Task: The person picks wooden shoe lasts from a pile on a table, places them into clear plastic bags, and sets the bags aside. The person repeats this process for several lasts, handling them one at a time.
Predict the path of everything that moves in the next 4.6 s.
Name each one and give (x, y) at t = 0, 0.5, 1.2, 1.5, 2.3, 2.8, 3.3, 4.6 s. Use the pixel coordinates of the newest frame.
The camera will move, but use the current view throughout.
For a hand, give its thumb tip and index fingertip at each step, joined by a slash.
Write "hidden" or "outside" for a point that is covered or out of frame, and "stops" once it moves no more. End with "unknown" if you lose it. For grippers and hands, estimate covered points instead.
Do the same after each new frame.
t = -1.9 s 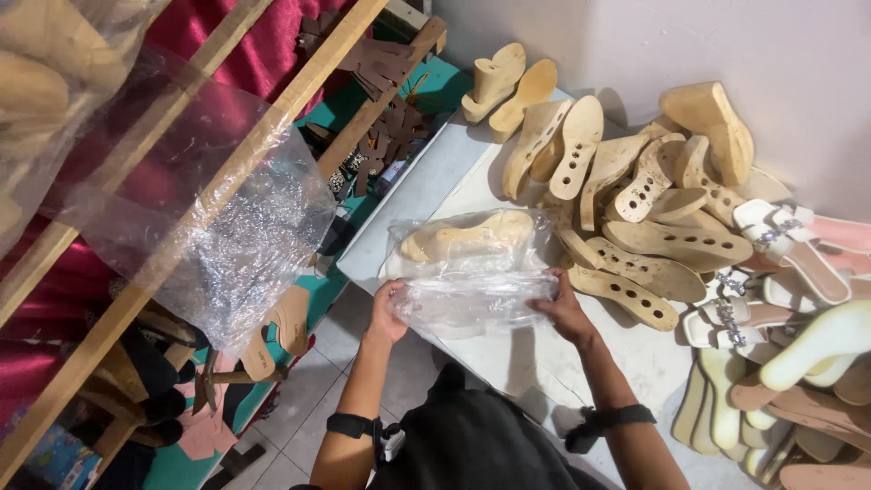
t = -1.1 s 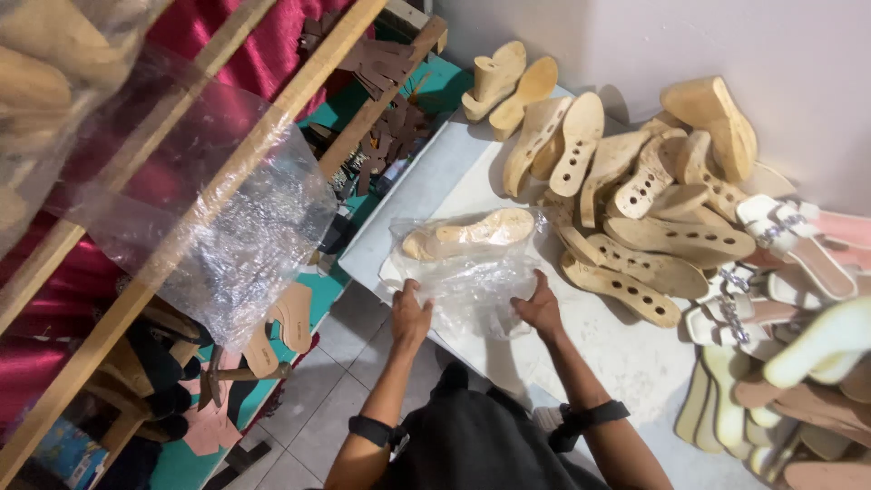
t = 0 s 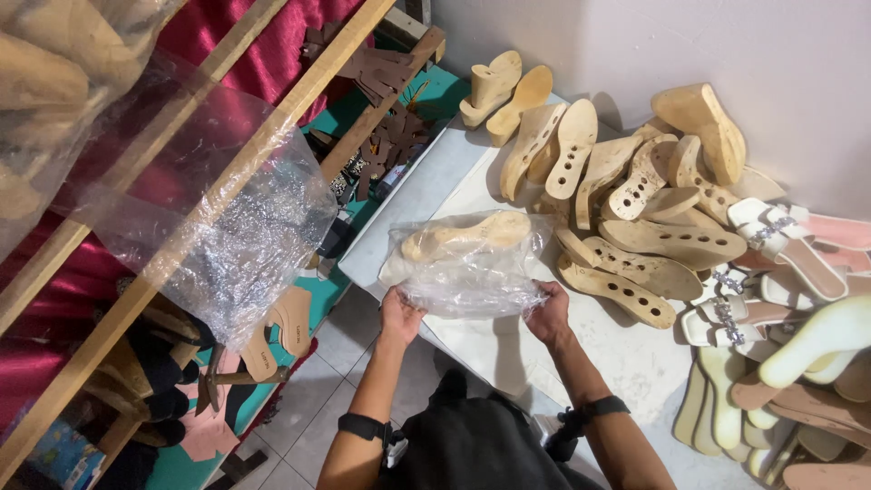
wooden shoe last with holes: (618, 293) (618, 293) (618, 293) (618, 293) (618, 293) (618, 293) (618, 293) (658, 354)
left hand: (397, 287)/(411, 280) (418, 294)/(400, 281) (415, 293)/(397, 271) (418, 290)/(412, 278) (399, 305)/(396, 274) (420, 324)/(400, 278) (573, 314)/(566, 275) (663, 382)/(665, 341)
right hand: (542, 283)/(532, 281) (535, 293)/(555, 279) (538, 273)/(541, 271) (476, 305)/(514, 264) (537, 305)/(542, 273) (525, 329)/(554, 282) (657, 351)/(691, 333) (707, 376)/(725, 337)

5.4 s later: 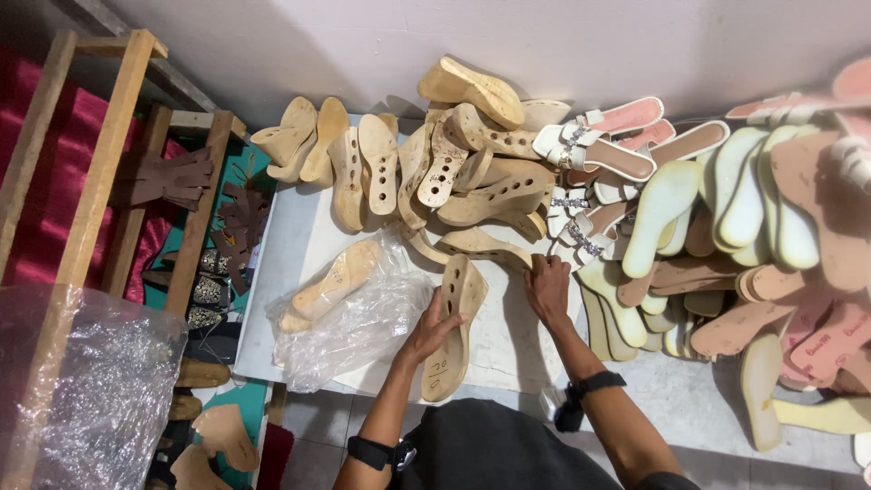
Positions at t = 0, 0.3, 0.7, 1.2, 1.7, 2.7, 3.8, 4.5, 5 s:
clear plastic bag: (348, 313) (348, 313) (348, 313) (348, 313) (348, 313) (348, 313) (348, 313) (342, 301) (334, 296)
wooden shoe last with holes: (452, 327) (437, 318) (440, 304) (437, 280) (452, 310) (439, 324) (413, 401) (428, 375) (437, 392)
wooden shoe last with holes: (487, 248) (509, 265) (514, 261) (491, 292) (480, 297) (467, 290) (395, 384) (410, 355) (410, 374)
left hand: (467, 318)/(454, 284) (449, 308)/(444, 295) (424, 277)/(434, 279) (454, 302)/(407, 264) (460, 338)/(436, 279) (441, 320)/(424, 263) (400, 414)/(360, 370) (336, 362)/(331, 357) (313, 323)/(313, 309)
right hand: (527, 272)/(534, 260) (535, 272)/(543, 258) (522, 289)/(523, 267) (499, 286)/(520, 246) (463, 256)/(481, 247) (476, 282)/(450, 292) (402, 409)/(393, 367) (415, 390)/(402, 353) (413, 401)/(416, 364)

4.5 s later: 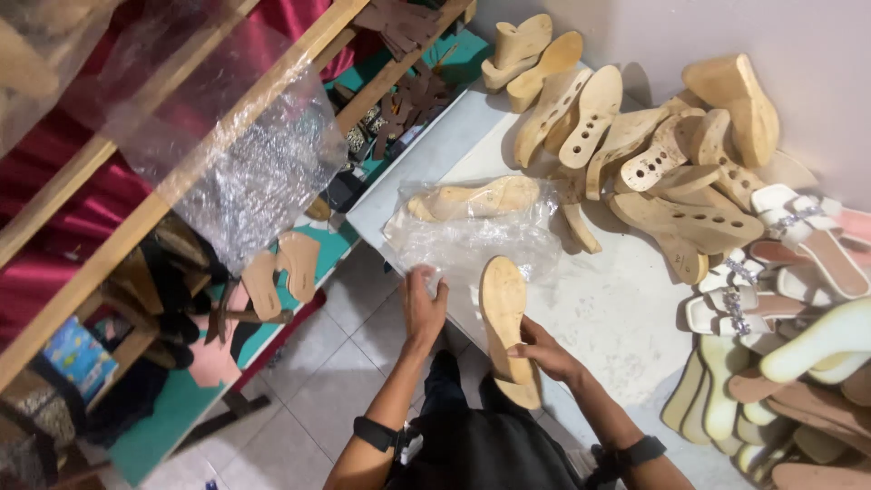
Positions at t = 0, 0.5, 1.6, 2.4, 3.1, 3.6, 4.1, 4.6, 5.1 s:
clear plastic bag: (471, 234) (472, 226) (484, 214) (477, 225) (477, 231) stops
wooden shoe last with holes: (509, 347) (501, 364) (464, 286) (481, 245) (477, 247) (485, 240) (491, 240) (498, 242) (496, 230)
wooden shoe last with holes: (505, 320) (487, 334) (491, 271) (497, 235) (495, 233) (499, 230) (503, 230) (508, 235) (502, 220)
left hand: (446, 283)/(440, 275) (455, 238)/(463, 227) (461, 238)/(462, 219) (448, 267)/(436, 226) (439, 275)/(414, 256) (425, 293)/(420, 282) (421, 302)/(417, 278) (438, 286)/(408, 251) (473, 248)/(485, 219)
right hand: (511, 355)/(504, 314) (495, 361)/(502, 331) (520, 265)/(488, 249) (508, 236)/(494, 224) (500, 233)/(486, 224) (484, 239)/(481, 234) (487, 245)/(479, 244) (482, 248)/(477, 244) (480, 251)/(497, 237)

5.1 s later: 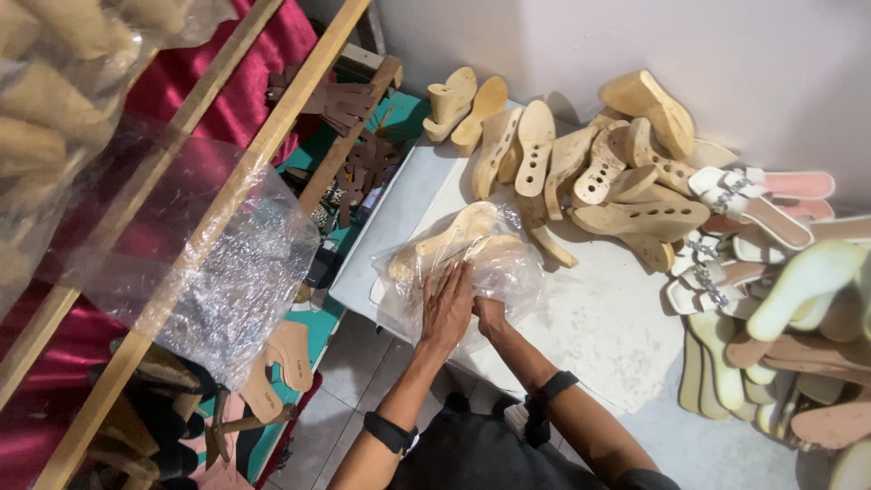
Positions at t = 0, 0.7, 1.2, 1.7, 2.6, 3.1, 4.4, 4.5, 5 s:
wooden shoe last with holes: (641, 218) (641, 218) (641, 218) (641, 218) (648, 231) (685, 263) (552, 320) (554, 317) (531, 289)
wooden shoe last with holes: (547, 238) (547, 238) (547, 238) (547, 238) (547, 238) (547, 238) (577, 261) (599, 278) (636, 302)
left hand: (465, 292)/(468, 263) (469, 296)/(478, 273) (508, 319)/(507, 273) (643, 333)/(639, 283) (667, 276)/(650, 243) (681, 288)/(678, 242) (567, 338)/(552, 307) (565, 327)/(553, 297) (540, 280)/(540, 267)
right hand: (469, 288)/(481, 271) (478, 284)/(471, 273) (505, 328)/(506, 316) (645, 327)/(646, 312) (688, 256)/(717, 237) (709, 267)/(735, 251) (610, 279)/(616, 267) (628, 277)/(632, 266) (749, 307)/(720, 290)

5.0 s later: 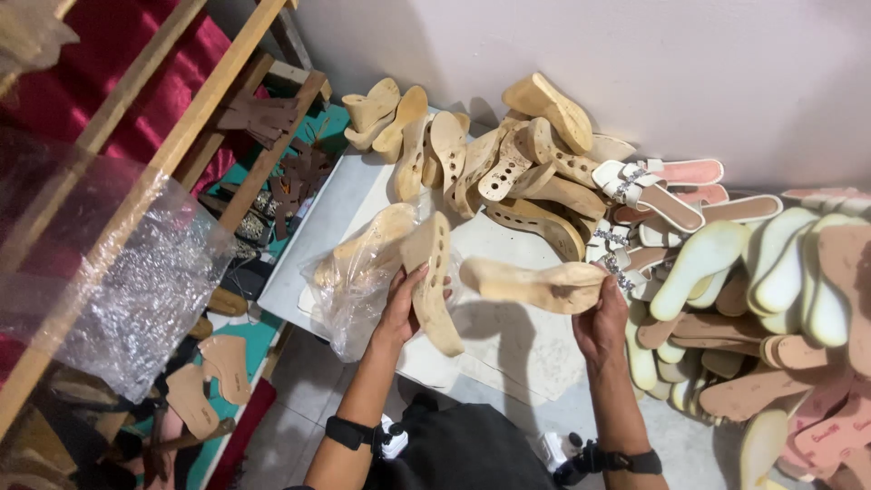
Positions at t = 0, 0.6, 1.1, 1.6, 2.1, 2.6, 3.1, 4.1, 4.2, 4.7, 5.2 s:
clear plastic bag: (365, 279) (365, 279) (365, 279) (365, 279) (365, 279) (385, 266) (386, 258) (393, 264) (392, 264) (388, 265) (397, 267)
wooden shoe last with holes: (431, 280) (442, 337) (439, 319) (453, 307) (461, 362) (470, 367) (413, 344) (396, 309) (396, 307) (401, 297) (401, 294)
wooden shoe last with holes: (536, 284) (491, 316) (475, 285) (452, 267) (440, 345) (448, 349) (427, 317) (425, 278) (426, 276) stops
left hand: (424, 268)/(431, 257) (451, 333)/(452, 291) (446, 314)/(438, 263) (443, 293)/(430, 255) (420, 360)/(419, 336) (368, 317)/(351, 270) (361, 296)/(353, 271) (338, 320)/(310, 300) (337, 324)/(309, 300) (338, 330)/(312, 301) (361, 326)/(336, 320)
right hand: (614, 275)/(592, 262) (533, 250)/(512, 250) (497, 271)/(478, 260) (449, 281)/(449, 251) (449, 355)/(439, 311) (446, 333)/(439, 347) (422, 288)/(387, 309) (408, 286)/(404, 292) (409, 282)/(407, 286) (401, 283)/(408, 281) (395, 285)/(411, 278)

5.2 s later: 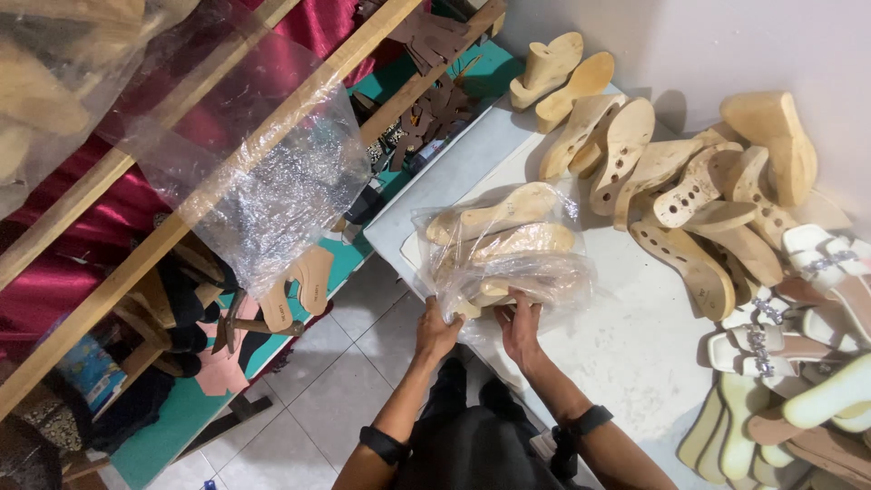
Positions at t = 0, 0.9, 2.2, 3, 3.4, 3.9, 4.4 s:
wooden shoe last with holes: (501, 291) (506, 292) (505, 289) (507, 286) (508, 283) (513, 283) (510, 272)
wooden shoe last with holes: (533, 278) (536, 273) (535, 272) (534, 271) (533, 268) (531, 269) (530, 258)
left hand: (462, 316)/(436, 297) (454, 315)/(442, 303) (459, 313)/(445, 300) (459, 330)/(443, 304) (462, 331)/(444, 306) (495, 299)/(475, 251) (508, 280)/(514, 255)
right hand: (513, 291)/(525, 285) (504, 283)/(508, 277) (500, 283)/(514, 280) (507, 283)/(514, 276) (506, 283)/(511, 273) (533, 275)/(541, 267) (534, 277)/(527, 271)

